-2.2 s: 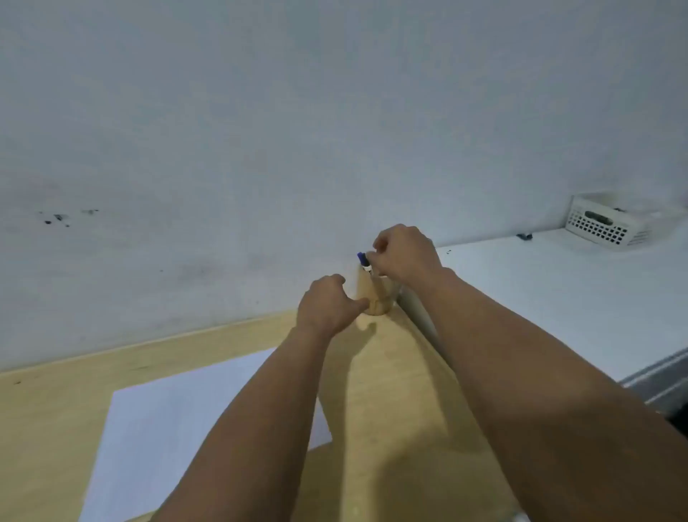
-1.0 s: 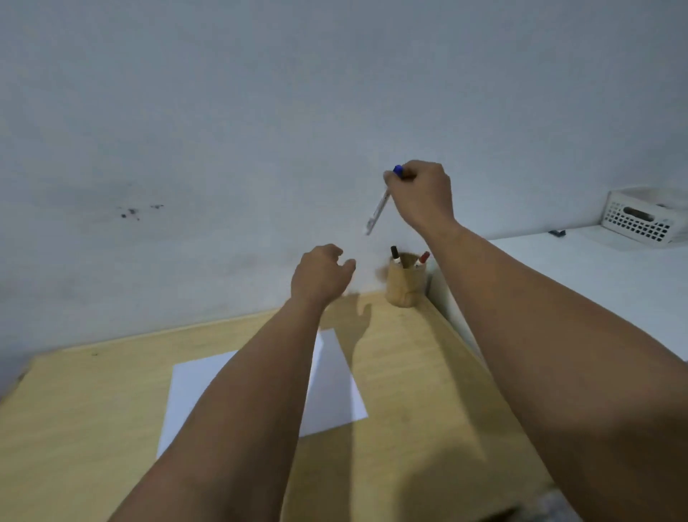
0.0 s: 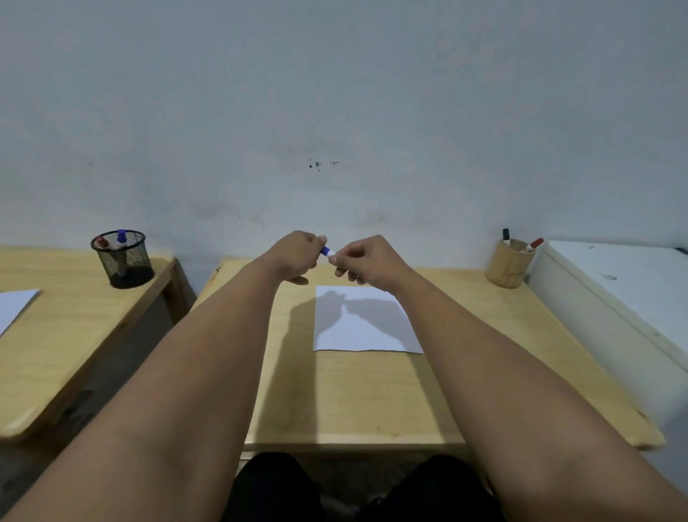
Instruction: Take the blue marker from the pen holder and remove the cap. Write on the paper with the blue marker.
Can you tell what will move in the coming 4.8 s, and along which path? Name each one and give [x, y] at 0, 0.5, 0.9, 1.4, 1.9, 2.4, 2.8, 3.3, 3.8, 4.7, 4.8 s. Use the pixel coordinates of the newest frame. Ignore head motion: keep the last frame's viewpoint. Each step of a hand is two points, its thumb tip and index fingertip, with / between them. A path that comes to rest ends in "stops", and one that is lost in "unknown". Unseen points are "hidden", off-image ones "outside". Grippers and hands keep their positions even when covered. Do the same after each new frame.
blue marker with white barrel: [346, 265] [368, 269] [376, 252] [347, 273] [345, 267] [343, 274] [341, 274] [338, 275] [342, 273] [345, 262] [340, 274]
blue marker cap: [325, 251] [306, 270] [294, 284] [294, 284] [294, 284] [294, 284] [294, 284] [294, 284] [294, 284] [301, 279] [306, 267]
left hand: [321, 235]/[322, 257] [300, 278]/[291, 280] [302, 279]/[296, 266] [333, 331]/[312, 303] [334, 341]/[310, 296] [325, 341]/[300, 295] [324, 342]/[301, 295] [324, 342]/[301, 295] [323, 342]/[299, 295] [294, 277]/[300, 275] [301, 266]/[305, 264]
right hand: [334, 261]/[337, 269] [365, 257]/[357, 250] [357, 245]/[356, 254] [330, 271]/[329, 276] [323, 258]/[325, 277] [328, 275]/[332, 288] [325, 276]/[327, 286] [323, 276]/[325, 287] [324, 271]/[328, 284] [344, 266]/[344, 256] [340, 277]/[339, 268]

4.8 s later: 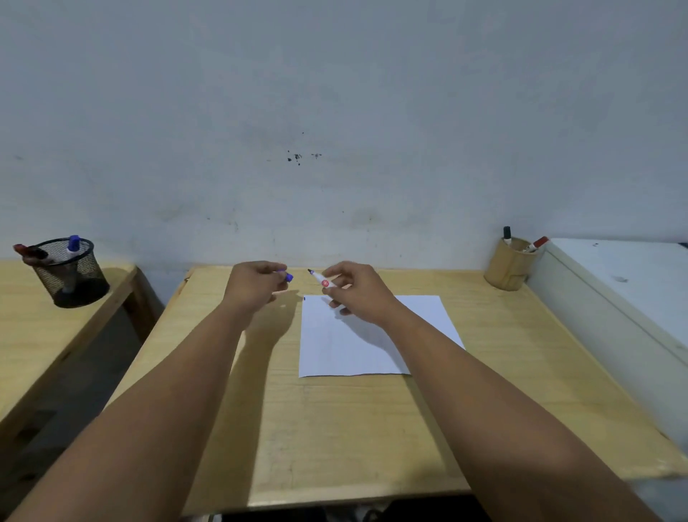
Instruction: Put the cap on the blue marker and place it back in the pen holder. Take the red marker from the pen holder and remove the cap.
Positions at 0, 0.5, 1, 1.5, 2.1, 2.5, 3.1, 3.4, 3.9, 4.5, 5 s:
blue marker with white barrel: [327, 284] [344, 278] [399, 271] [553, 215] [520, 244] [529, 247] stops
blue marker cap: [287, 277] [320, 261] [386, 256] [574, 185] [526, 232] [540, 238] stops
red marker with white barrel: [530, 249] [530, 249] [530, 249] [530, 249] [535, 242] [539, 237] [476, 234] [408, 249] [310, 260] [349, 245] [361, 247]
red marker cap: [541, 241] [541, 241] [541, 241] [541, 241] [552, 227] [560, 217] [450, 201] [368, 220] [289, 250] hidden hidden
left hand: [281, 276]/[286, 272] [314, 258]/[318, 255] [378, 255]/[383, 252] [513, 262]/[482, 232] [527, 272]/[505, 252] [522, 268]/[498, 256] [443, 177]/[424, 217] [365, 202]/[371, 231] [289, 236]/[281, 258] [275, 290]/[267, 295] [271, 295]/[268, 296]
right hand: [327, 287]/[326, 277] [343, 281]/[340, 274] [397, 275]/[394, 269] [551, 207]/[560, 206] [527, 238]/[527, 229] [547, 224]/[552, 211] [456, 221]/[448, 209] [374, 239]/[374, 234] [298, 262]/[307, 278] [347, 241]/[336, 232] [352, 227]/[341, 244]

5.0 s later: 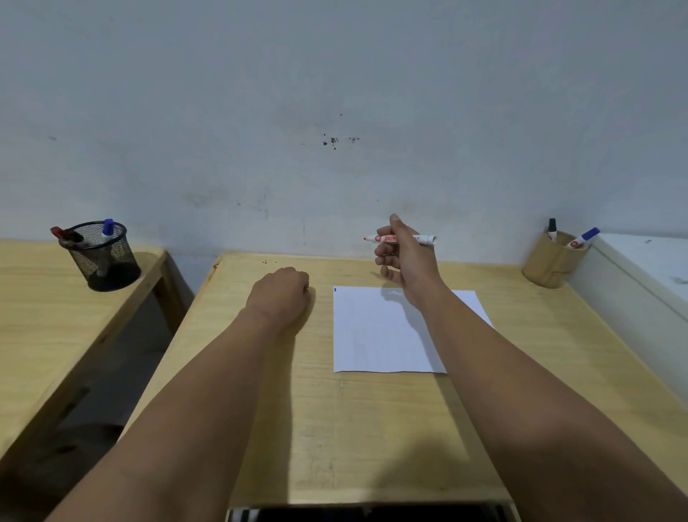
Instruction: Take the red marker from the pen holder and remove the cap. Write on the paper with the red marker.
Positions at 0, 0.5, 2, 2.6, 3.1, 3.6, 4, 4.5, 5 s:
red marker with white barrel: [401, 239] [400, 244] [367, 273] [363, 273] [363, 273] [365, 272] [370, 261] [394, 276] [397, 301]
red marker cap: hidden hidden [310, 287] [310, 287] [310, 287] [310, 287] [310, 287] [255, 316] hidden
left hand: [302, 286]/[298, 285] [297, 285]/[307, 284] [355, 360]/[318, 303] [354, 360]/[319, 302] [355, 360]/[318, 302] [355, 360]/[318, 302] [317, 300]/[301, 275] [316, 283]/[320, 285] [237, 307]/[207, 310]
right hand: [392, 217]/[379, 235] [389, 225]/[376, 241] [350, 275]/[352, 287] [346, 277]/[349, 291] [344, 276]/[347, 291] [346, 273]/[349, 288] [339, 249]/[349, 269] [390, 261]/[374, 248] [390, 282]/[372, 268]

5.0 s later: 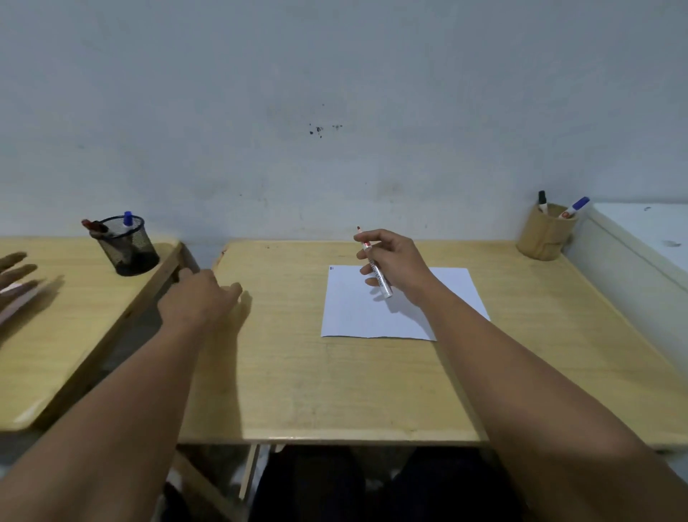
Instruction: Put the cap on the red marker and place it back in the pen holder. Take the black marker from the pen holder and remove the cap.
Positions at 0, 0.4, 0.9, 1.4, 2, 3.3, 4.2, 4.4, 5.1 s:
red marker with white barrel: [377, 271] [357, 284] [378, 282] [408, 265] [430, 258] hidden [546, 209] stops
red marker cap: hidden hidden hidden [370, 227] [407, 234] hidden [546, 196] stops
black marker with white barrel: [543, 209] [543, 209] [543, 209] [543, 209] [543, 209] hidden [460, 208] [400, 221] [376, 227]
black marker cap: [542, 197] [542, 197] [542, 197] [542, 197] [542, 197] hidden [421, 184] [361, 196] [329, 240]
left hand: [238, 283]/[212, 287] [249, 300]/[244, 302] [333, 214]/[327, 223] [372, 207]/[365, 217] [412, 221]/[402, 229] [568, 230]/[539, 215] [418, 164]/[421, 205] [359, 179]/[364, 208] [315, 256]/[305, 263]
right hand: [373, 256]/[355, 242] [346, 270]/[336, 263] [365, 277]/[361, 267] [393, 257]/[390, 245] [417, 257]/[415, 245] [539, 194]/[544, 194] [435, 198]/[429, 193] [372, 214]/[372, 211] [380, 232]/[368, 219]

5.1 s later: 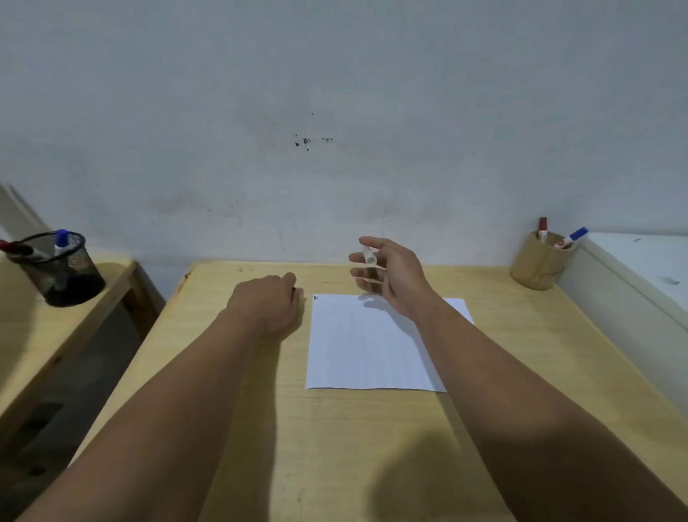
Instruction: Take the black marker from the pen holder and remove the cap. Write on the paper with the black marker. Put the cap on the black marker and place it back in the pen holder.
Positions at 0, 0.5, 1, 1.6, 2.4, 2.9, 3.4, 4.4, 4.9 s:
black marker with white barrel: [369, 255] [383, 262] [363, 290] [348, 286] [341, 286] [346, 269] [358, 290] [424, 277] [613, 215]
black marker cap: [317, 272] [295, 296] [294, 295] [294, 295] [294, 295] [294, 295] [303, 271] [395, 259] [574, 193]
left hand: [298, 286]/[286, 293] [309, 308]/[295, 292] [321, 368]/[308, 330] [327, 370]/[295, 310] [329, 374]/[295, 310] [307, 297]/[291, 263] [298, 267]/[301, 265] [392, 252]/[394, 255] [506, 236]/[486, 227]
right hand: [373, 260]/[360, 245] [365, 256]/[357, 260] [344, 286]/[337, 290] [331, 286]/[333, 298] [325, 289]/[327, 301] [314, 258]/[327, 277] [350, 265]/[334, 253] [408, 279]/[405, 270] [568, 211]/[566, 205]

